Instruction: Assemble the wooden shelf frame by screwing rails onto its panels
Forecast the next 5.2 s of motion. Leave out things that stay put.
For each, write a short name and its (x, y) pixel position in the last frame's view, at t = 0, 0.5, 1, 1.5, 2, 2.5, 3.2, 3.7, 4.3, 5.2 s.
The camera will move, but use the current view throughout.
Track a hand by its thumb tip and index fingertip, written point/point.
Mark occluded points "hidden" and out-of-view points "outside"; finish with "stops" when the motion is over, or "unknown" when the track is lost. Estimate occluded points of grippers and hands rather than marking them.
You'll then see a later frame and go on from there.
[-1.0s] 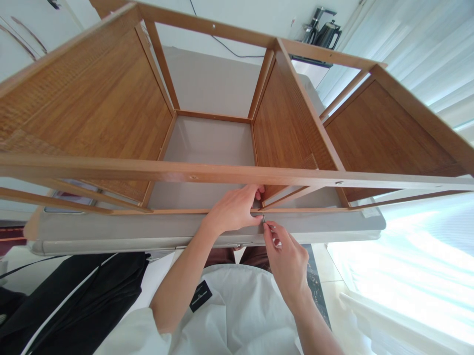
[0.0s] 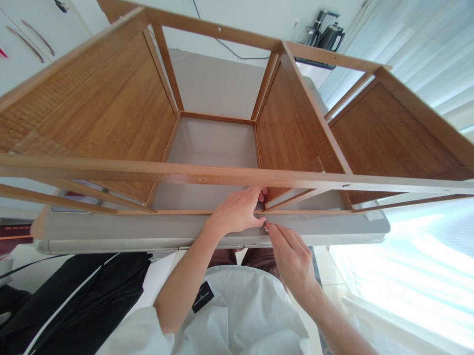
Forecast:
right hand: (276, 237)/(266, 226) (274, 236)/(264, 226) (272, 235)/(266, 226) (275, 234)/(264, 224) (271, 234)/(263, 223) (277, 236)/(263, 224) (271, 227)/(269, 225) (274, 223)/(286, 216) (285, 229)/(285, 221) (276, 228)/(271, 224)

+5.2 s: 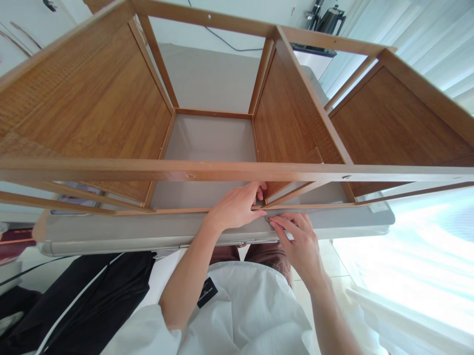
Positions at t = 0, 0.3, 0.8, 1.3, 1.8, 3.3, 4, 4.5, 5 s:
right hand: (277, 223)/(271, 220) (278, 223)/(271, 220) (277, 223)/(272, 220) (275, 225)/(270, 220) (275, 225)/(270, 219) (277, 228)/(273, 224) (283, 228)/(279, 227) (278, 227)/(276, 230) (277, 224)/(274, 228)

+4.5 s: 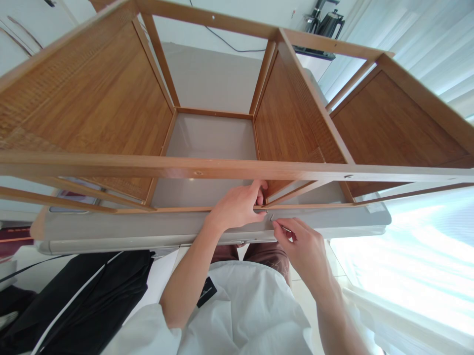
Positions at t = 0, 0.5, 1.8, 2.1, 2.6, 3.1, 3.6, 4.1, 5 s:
small metal hex key: (277, 223) (271, 220) stops
right hand: (278, 226)/(276, 229) (277, 223)/(274, 227) (274, 224)/(271, 224) (272, 223)/(270, 225) (271, 226)/(266, 227) (271, 222)/(269, 225) (272, 215)/(277, 218) (273, 218)/(275, 220) (271, 221)/(272, 217)

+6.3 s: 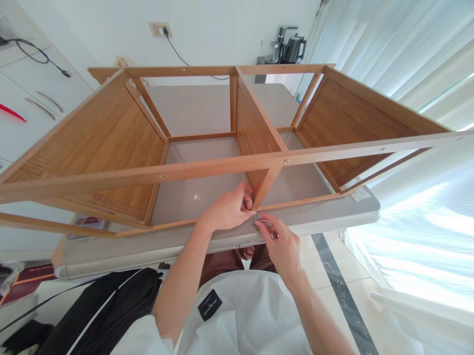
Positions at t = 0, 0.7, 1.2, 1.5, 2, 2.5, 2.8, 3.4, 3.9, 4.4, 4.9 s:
small metal hex key: (258, 220) (259, 219) (251, 225) (254, 223) (259, 217) (262, 218) (259, 217) (252, 224) (250, 221) (259, 218) (268, 219)
right hand: (259, 224)/(260, 218) (261, 224)/(258, 220) (259, 221)/(259, 221) (257, 224)/(258, 217) (263, 219)/(259, 218) (264, 222)/(267, 216) (261, 223)/(257, 225) (263, 218)/(262, 219) (259, 224)/(257, 217) (267, 218)/(260, 216) (269, 222)/(266, 221)

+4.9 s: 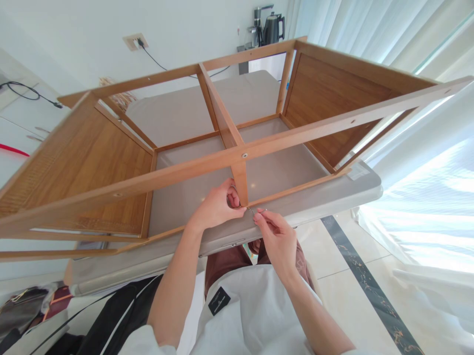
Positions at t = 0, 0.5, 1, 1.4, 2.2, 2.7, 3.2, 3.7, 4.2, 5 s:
wooden shelf frame: (218, 138) (220, 142) (221, 141) (205, 144) stops
left hand: (245, 211)/(240, 200) (244, 212)/(240, 199) (242, 212)/(239, 195) (242, 222)/(241, 220) (248, 217)/(248, 221) (248, 217)/(249, 222) (250, 220)/(252, 220) (251, 219)/(254, 219) (251, 220)/(253, 221) (249, 222)/(251, 222)
right hand: (259, 216)/(257, 215) (262, 217)/(259, 218) (259, 218)/(255, 217) (255, 220)/(252, 218) (257, 213)/(261, 210) (261, 209)/(268, 208) (260, 212)/(265, 212) (258, 213)/(262, 214) (258, 218)/(260, 217) (259, 221)/(252, 217)

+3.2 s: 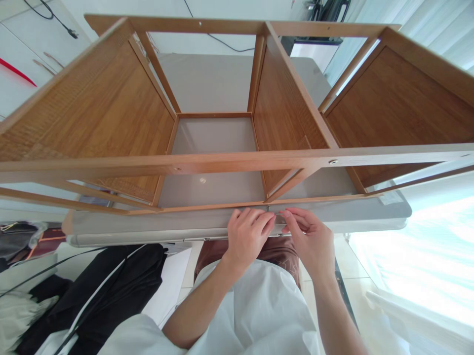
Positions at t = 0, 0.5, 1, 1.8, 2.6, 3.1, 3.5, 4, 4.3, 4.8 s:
left hand: (270, 218)/(272, 218) (271, 217)/(274, 217) (272, 218)/(273, 220) (268, 219)/(271, 221) (268, 218)/(269, 221) (259, 218)/(263, 215) (242, 208)/(244, 204) stops
right hand: (286, 213)/(287, 214) (283, 213)/(283, 214) (282, 218)/(281, 217) (281, 222)/(275, 215) (280, 221)/(274, 215) (278, 219)/(274, 215) (278, 214)/(276, 212) (282, 208)/(287, 210) (279, 209)/(279, 215) (280, 217)/(279, 218)

